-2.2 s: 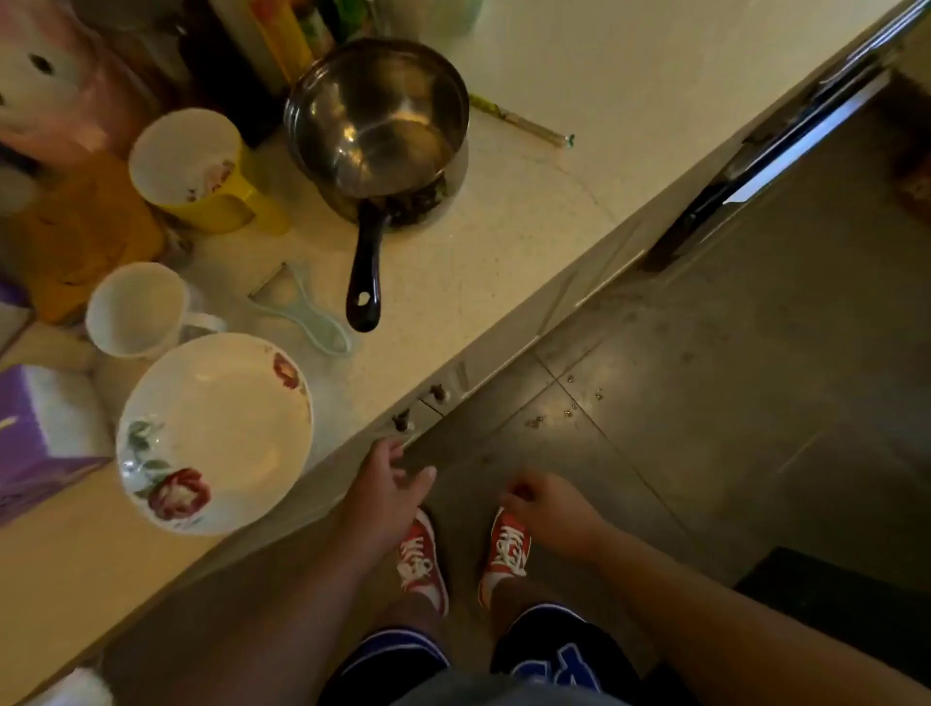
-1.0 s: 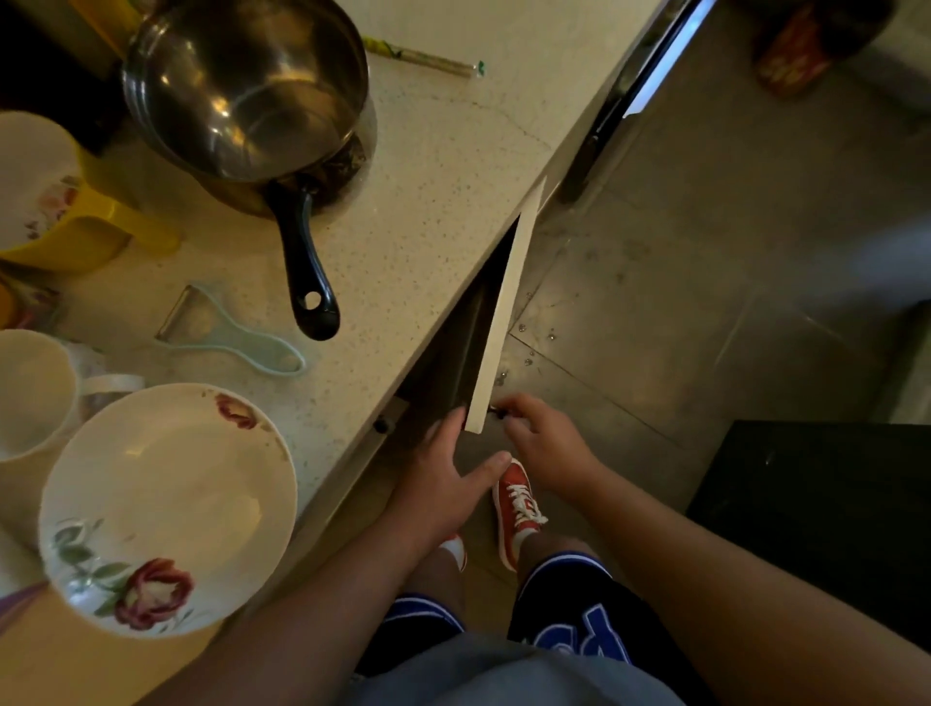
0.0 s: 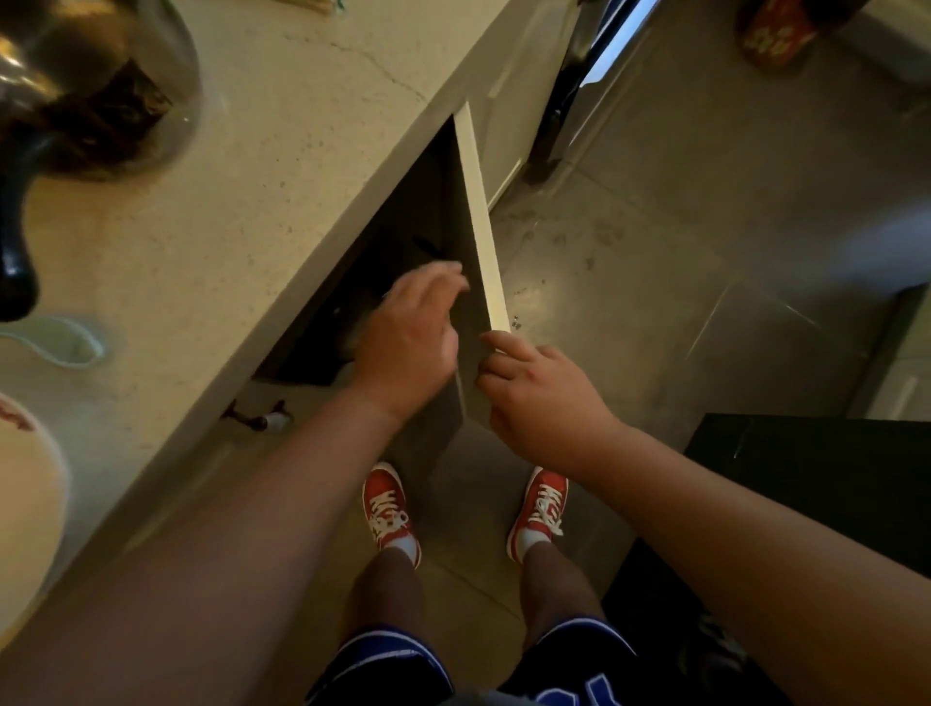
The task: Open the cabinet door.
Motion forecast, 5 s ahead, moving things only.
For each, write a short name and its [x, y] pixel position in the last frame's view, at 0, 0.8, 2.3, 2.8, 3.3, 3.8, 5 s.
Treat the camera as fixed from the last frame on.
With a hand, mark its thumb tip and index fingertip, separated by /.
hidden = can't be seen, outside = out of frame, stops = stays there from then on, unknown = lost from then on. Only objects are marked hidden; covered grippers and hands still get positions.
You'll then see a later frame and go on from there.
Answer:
white cabinet door (right-hinged): [471, 277] [569, 195] [461, 270] stops
white cabinet door (left-hinged): [196, 466] hidden [142, 587] [156, 572] [132, 649] [166, 681] outside
left hand: [446, 325]/[463, 286] [601, 264]/[627, 196] [265, 503]/[192, 467] [273, 492]/[228, 476] [318, 494]/[311, 510] [380, 625]/[339, 640] outside
right hand: [499, 417]/[486, 390] [710, 275]/[701, 242] [249, 438]/[240, 395] [311, 461]/[271, 437] [330, 491]/[339, 512] [356, 613]/[352, 613] outside

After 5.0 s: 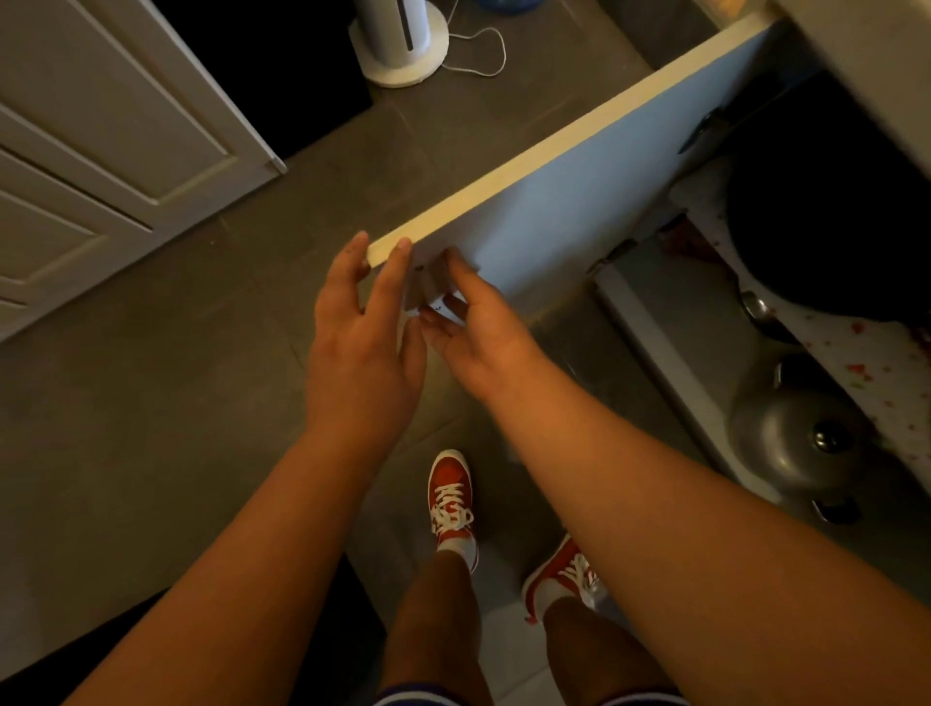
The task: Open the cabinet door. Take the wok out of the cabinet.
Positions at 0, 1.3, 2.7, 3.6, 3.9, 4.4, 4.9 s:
white cabinet door (left-hinged): [567, 197] [610, 258] stops
black wok with wooden handle: [829, 211] [809, 247] [846, 274] outside outside hidden hidden
left hand: [413, 321]/[394, 246] [825, 406]/[806, 410] [841, 405]/[835, 404] outside outside unknown
right hand: [446, 257]/[437, 263] [921, 410]/outside [788, 453]/[794, 453] outside outside unknown

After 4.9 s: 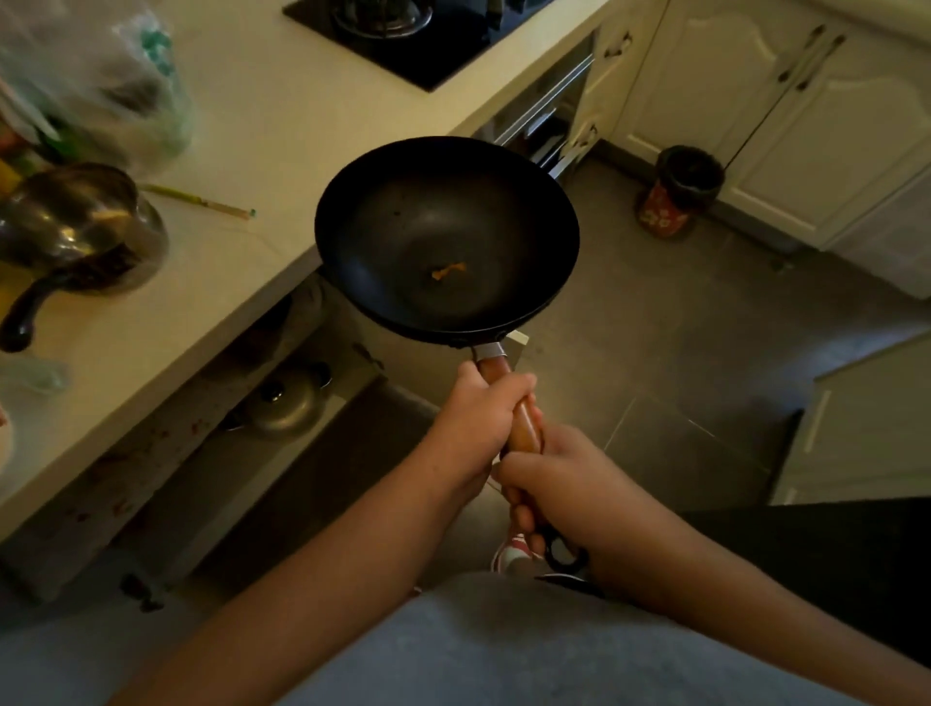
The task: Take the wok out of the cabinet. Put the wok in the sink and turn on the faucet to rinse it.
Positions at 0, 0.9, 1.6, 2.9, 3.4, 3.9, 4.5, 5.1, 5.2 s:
black wok with wooden handle: [447, 242] [709, 95] outside outside outside outside outside outside outside
left hand: [529, 374]/[507, 366] [700, 220]/[687, 219] [817, 102]/[807, 97] outside outside outside outside outside outside
right hand: [499, 480]/[499, 486] [660, 253]/[665, 246] [774, 118]/[777, 114] outside outside outside outside outside outside

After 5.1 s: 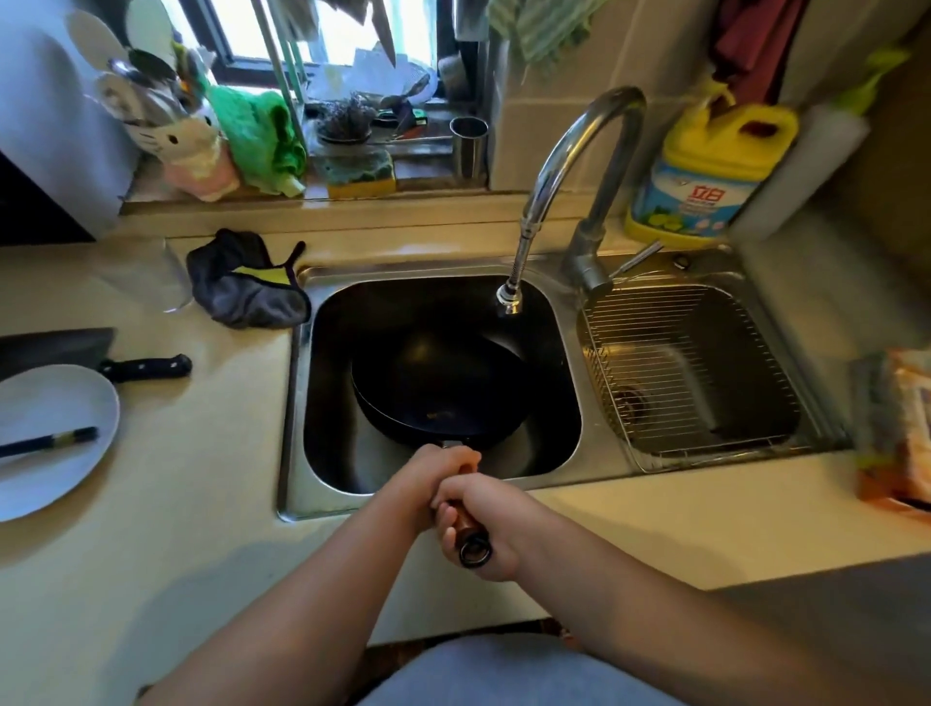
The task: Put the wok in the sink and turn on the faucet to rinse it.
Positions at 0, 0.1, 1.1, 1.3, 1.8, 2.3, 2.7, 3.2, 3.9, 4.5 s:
black wok with wooden handle: [441, 387] [442, 387] [444, 382] [447, 378] [462, 378] [470, 376] stops
left hand: [477, 458]/[477, 473] [476, 457]/[474, 472] [455, 465]/[453, 469] [450, 478]/[443, 465] [435, 481]/[433, 466] [438, 474]/[428, 462] [441, 474]/[430, 463] [446, 476]/[432, 466] [508, 455]/[512, 468] [554, 448]/[551, 458]
right hand: [432, 510]/[434, 502] [429, 505]/[430, 500] [463, 481]/[463, 502] [561, 395]/[556, 411] [628, 252]/[623, 258] [635, 250]/[631, 252] [639, 259]/[634, 256] [636, 262]/[634, 259] [503, 475]/[504, 490] [563, 508]/[556, 506]

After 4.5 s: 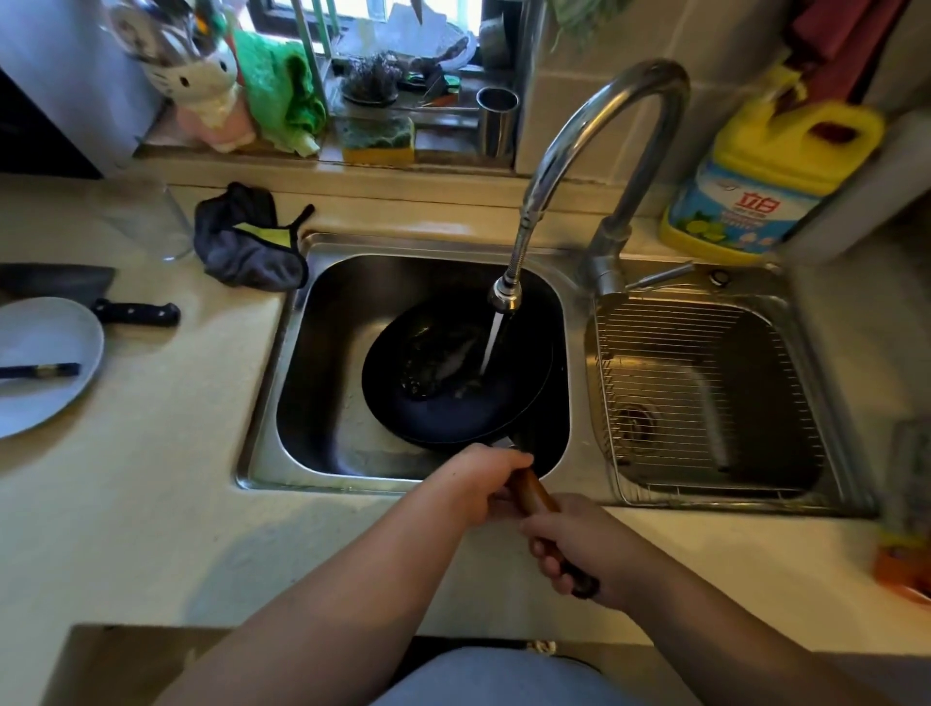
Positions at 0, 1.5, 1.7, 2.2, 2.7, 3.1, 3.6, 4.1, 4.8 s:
black wok with wooden handle: [457, 370] [457, 375] [459, 375] [435, 368] [417, 353] [427, 347] [412, 358] [441, 388] [467, 352]
left hand: [531, 461]/[527, 470] [555, 451]/[561, 463] [562, 461]/[570, 470] [561, 475]/[563, 477] [535, 465]/[548, 476] [524, 436]/[531, 449] [504, 435]/[496, 448] [515, 410]/[522, 422] [544, 379]/[534, 397]
right hand: [522, 528]/[515, 525] [586, 547]/[584, 533] [588, 568]/[580, 548] [589, 580]/[576, 552] [569, 583]/[555, 553] unknown

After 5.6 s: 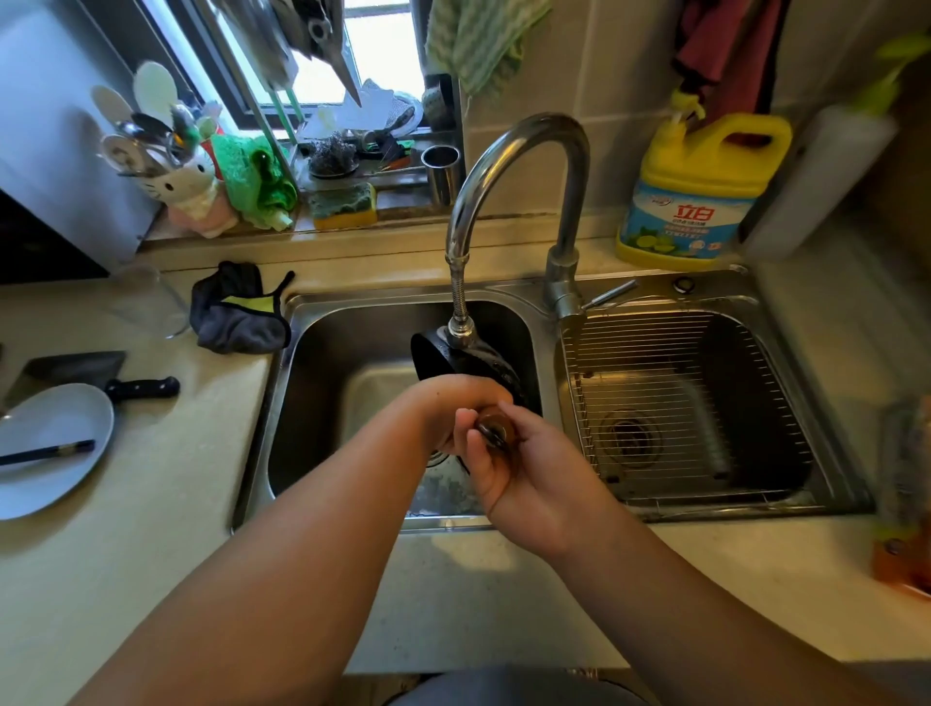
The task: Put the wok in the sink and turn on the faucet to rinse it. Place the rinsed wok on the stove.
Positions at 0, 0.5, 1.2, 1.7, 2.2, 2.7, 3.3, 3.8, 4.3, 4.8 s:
black wok with wooden handle: [465, 357] [433, 346] [410, 413] [396, 449] [346, 426] [307, 407] [355, 380] [355, 372] [345, 353] [155, 558]

